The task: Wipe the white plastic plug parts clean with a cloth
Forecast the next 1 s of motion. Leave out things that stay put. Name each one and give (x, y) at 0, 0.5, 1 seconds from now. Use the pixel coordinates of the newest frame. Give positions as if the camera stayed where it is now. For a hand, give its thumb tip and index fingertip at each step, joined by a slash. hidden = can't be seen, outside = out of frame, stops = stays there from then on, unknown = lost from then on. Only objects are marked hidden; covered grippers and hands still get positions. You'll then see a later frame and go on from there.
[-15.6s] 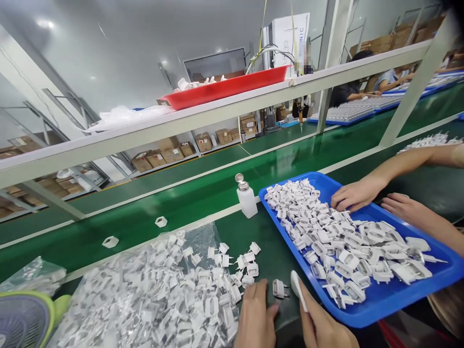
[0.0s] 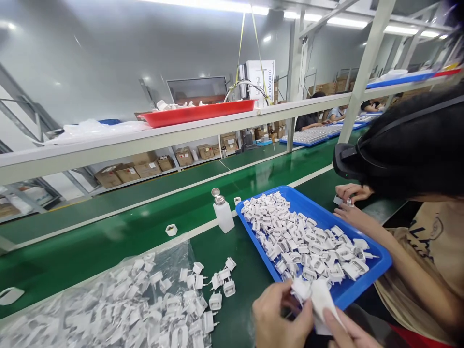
white wiping cloth: hidden (358, 319) (284, 249)
white plastic plug part: (301, 289) (273, 255) hidden
left hand: (305, 295)/(298, 283) (276, 280)/(276, 254) (228, 210)/(218, 209)

